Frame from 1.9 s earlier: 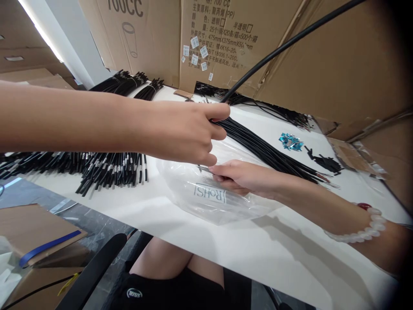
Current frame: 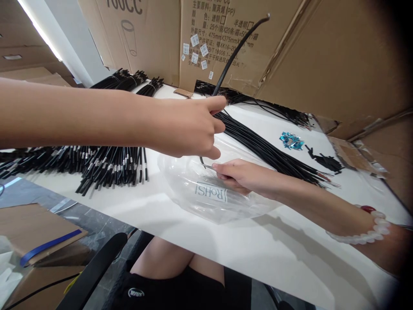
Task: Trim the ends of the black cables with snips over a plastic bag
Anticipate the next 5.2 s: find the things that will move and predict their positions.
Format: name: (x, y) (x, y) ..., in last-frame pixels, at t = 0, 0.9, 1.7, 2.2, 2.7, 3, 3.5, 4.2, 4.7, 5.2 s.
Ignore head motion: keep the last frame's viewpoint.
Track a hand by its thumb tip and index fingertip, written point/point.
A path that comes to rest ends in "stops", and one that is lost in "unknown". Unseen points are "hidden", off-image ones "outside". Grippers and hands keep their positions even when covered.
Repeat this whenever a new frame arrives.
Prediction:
black cable with stripped ends: (219, 83) (242, 75) (243, 78) (244, 79) (240, 79) (241, 77) (246, 79) (227, 70) (227, 69) (218, 64)
red-handled snips: (223, 175) (225, 178) (230, 179) (231, 181) (230, 180) (228, 176) (233, 172) (233, 172) (233, 174) (234, 176)
left hand: (189, 132)/(196, 150) (192, 127)/(190, 145) (202, 143)/(190, 158) (202, 143)/(186, 163) (196, 150)/(187, 165) (204, 144)/(187, 158) (206, 137)/(195, 149) (208, 138)/(195, 149) (214, 144)/(196, 153) (210, 147)/(193, 156)
right hand: (209, 165)/(234, 177) (211, 170)/(233, 183) (215, 172)/(238, 184) (217, 173)/(243, 184) (213, 174)/(245, 178) (213, 173)/(241, 177) (217, 166)/(241, 172) (219, 164)/(235, 179) (217, 165)/(237, 179) (219, 169)/(242, 180)

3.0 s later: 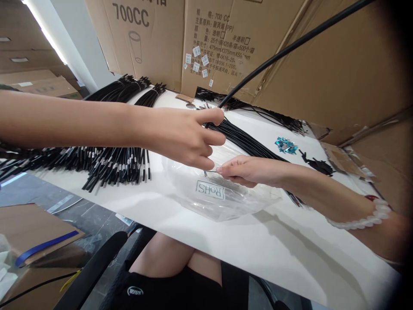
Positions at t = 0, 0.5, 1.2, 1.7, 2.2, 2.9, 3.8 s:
black cable with stripped ends: (239, 86) (243, 88) (227, 80) (227, 79) (219, 75) (202, 76) (215, 76)
left hand: (206, 143)/(189, 157) (207, 138)/(197, 149) (210, 139)/(197, 149) (215, 144)/(198, 153) (211, 147)/(195, 155) (203, 150)/(191, 151) (211, 141)/(197, 150)
right hand: (213, 171)/(239, 175) (217, 165)/(239, 171) (218, 163)/(234, 177) (217, 165)/(235, 177) (218, 167)/(240, 178) (221, 167)/(240, 181) (215, 170)/(242, 175)

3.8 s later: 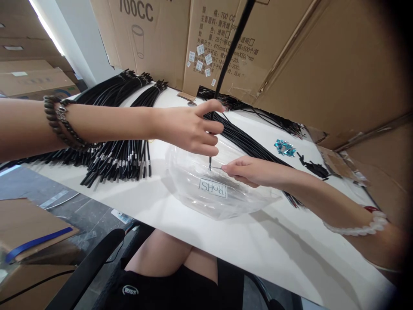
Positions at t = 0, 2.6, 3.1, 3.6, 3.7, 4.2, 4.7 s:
black cable with stripped ends: (222, 76) hidden hidden (346, 63) outside hidden hidden
red-handled snips: (232, 173) hidden hidden hidden hidden outside (374, 56)

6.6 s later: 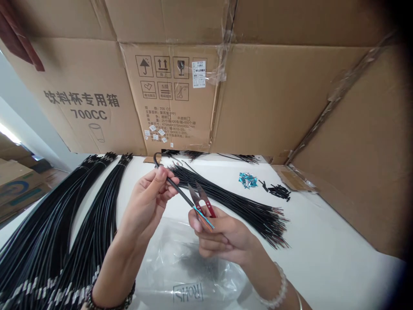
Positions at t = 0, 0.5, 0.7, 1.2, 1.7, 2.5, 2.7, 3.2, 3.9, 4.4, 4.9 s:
black cable with stripped ends: (157, 164) (125, 167) (132, 171) (142, 182) (150, 183) (154, 186) (157, 187) (129, 184) (138, 185) (141, 184) (166, 193)
red-handled snips: (203, 204) (230, 199) (236, 194) (249, 192) (255, 198) (275, 200) (280, 209) (272, 197) (271, 199) (261, 195) (258, 196)
left hand: (174, 167)/(171, 173) (153, 165)/(156, 174) (157, 170)/(159, 175) (161, 174)/(166, 177) (161, 179)/(169, 176) (177, 181)/(173, 182) (177, 179)/(173, 182) (168, 181)/(170, 180) (172, 174)/(169, 174) (173, 175)/(169, 175) (174, 189)/(181, 176)
right hand: (199, 220)/(200, 231) (213, 198)/(208, 196) (217, 191)/(212, 195) (225, 189)/(221, 193) (225, 193)/(218, 192) (238, 190)/(240, 189) (236, 194)/(242, 192) (238, 196)/(236, 198) (235, 200)/(230, 196) (234, 194)/(230, 196) (230, 197)/(226, 198)

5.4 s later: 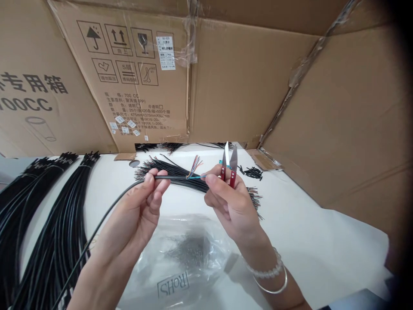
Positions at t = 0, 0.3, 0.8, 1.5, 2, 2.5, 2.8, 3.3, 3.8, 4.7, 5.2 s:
black cable with stripped ends: (117, 200) (96, 194) (100, 245) (103, 243) (109, 224) (93, 213) (91, 211) (92, 211) (93, 210) (96, 209) (94, 213)
red-handled snips: (228, 170) (238, 185) (225, 197) (250, 203) (251, 196) (243, 208) (231, 204) (220, 199) (218, 199) (218, 201) (213, 198)
left hand: (150, 182)/(151, 170) (145, 172)/(147, 169) (178, 188)/(171, 179) (175, 202)/(172, 224) (178, 206)/(177, 221) (172, 203)/(178, 200) (169, 200)/(174, 195) (171, 198)/(177, 191) (172, 198)/(178, 192) (173, 197)/(178, 193) (173, 199)/(177, 190)
right hand: (205, 173)/(209, 184) (203, 186)/(209, 196) (196, 196)/(217, 209) (208, 197)/(212, 205) (208, 194)/(209, 198) (209, 218)/(216, 179) (208, 216)/(216, 181) (211, 202)/(210, 192) (211, 203)/(210, 193) (208, 202)/(210, 195) (205, 201)/(209, 199)

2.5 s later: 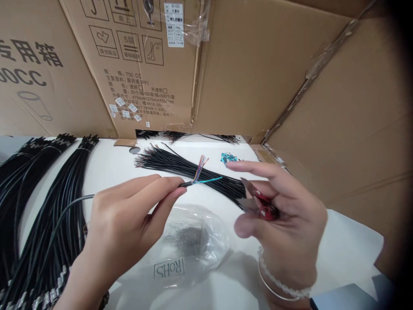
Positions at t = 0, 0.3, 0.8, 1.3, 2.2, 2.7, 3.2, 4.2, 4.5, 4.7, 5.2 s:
black cable with stripped ends: (87, 197) (86, 195) (86, 196) (88, 194) (91, 194) (89, 197) (91, 203) (92, 191) (98, 196) (100, 196) (143, 192)
red-handled snips: (260, 203) (244, 198) (228, 191) (225, 192) (225, 193) (220, 190) (209, 192) (225, 183) (238, 170) (227, 177) (227, 184)
left hand: (175, 192)/(182, 190) (172, 189)/(178, 184) (175, 187)/(182, 180) (176, 187)/(183, 181) (177, 186)/(182, 183) (176, 188)/(181, 179) (175, 185)/(179, 177) (176, 179)/(180, 176) (181, 188)/(185, 190) (182, 189)/(187, 190) (177, 185)/(183, 193)
right hand: (219, 211)/(229, 170) (217, 210)/(227, 171) (218, 195)/(218, 183) (218, 195)/(217, 185) (214, 194)/(217, 187) (211, 192)/(215, 191) (203, 190)/(207, 183) (218, 180)/(217, 188) (214, 173)/(230, 172) (205, 175)/(208, 184) (192, 189)/(202, 206)

